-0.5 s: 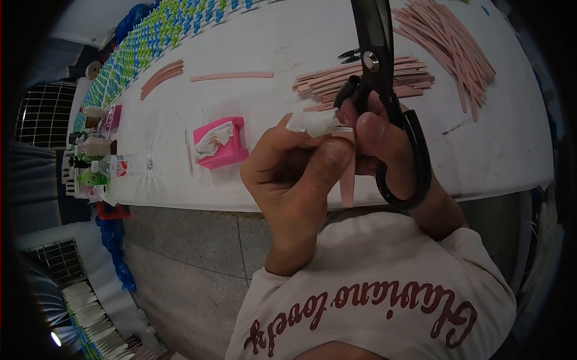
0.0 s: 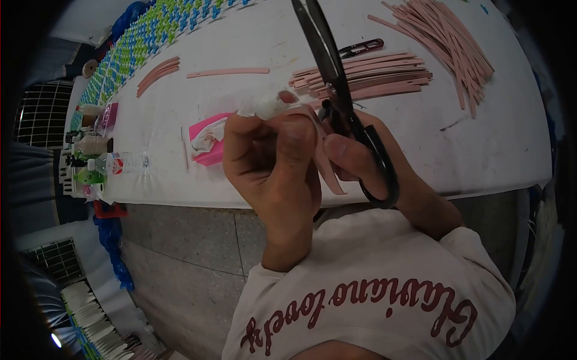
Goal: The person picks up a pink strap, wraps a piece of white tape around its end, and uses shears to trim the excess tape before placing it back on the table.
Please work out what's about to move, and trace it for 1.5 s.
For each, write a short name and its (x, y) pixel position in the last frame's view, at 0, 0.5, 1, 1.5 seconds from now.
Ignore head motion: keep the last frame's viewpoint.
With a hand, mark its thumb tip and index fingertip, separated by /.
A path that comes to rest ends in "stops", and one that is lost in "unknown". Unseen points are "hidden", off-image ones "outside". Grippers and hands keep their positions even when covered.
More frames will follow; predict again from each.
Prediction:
large black shears: (344, 103) (316, 138) (341, 115) (361, 95)
pink strap: (318, 130) (256, 146) (264, 117) (267, 96)
left hand: (283, 129)/(270, 104) (206, 145)/(199, 112) (217, 121)/(215, 80) (302, 126)/(282, 105)
right hand: (325, 140)/(334, 149) (303, 173)/(322, 174) (319, 156)/(325, 161) (340, 130)/(343, 141)

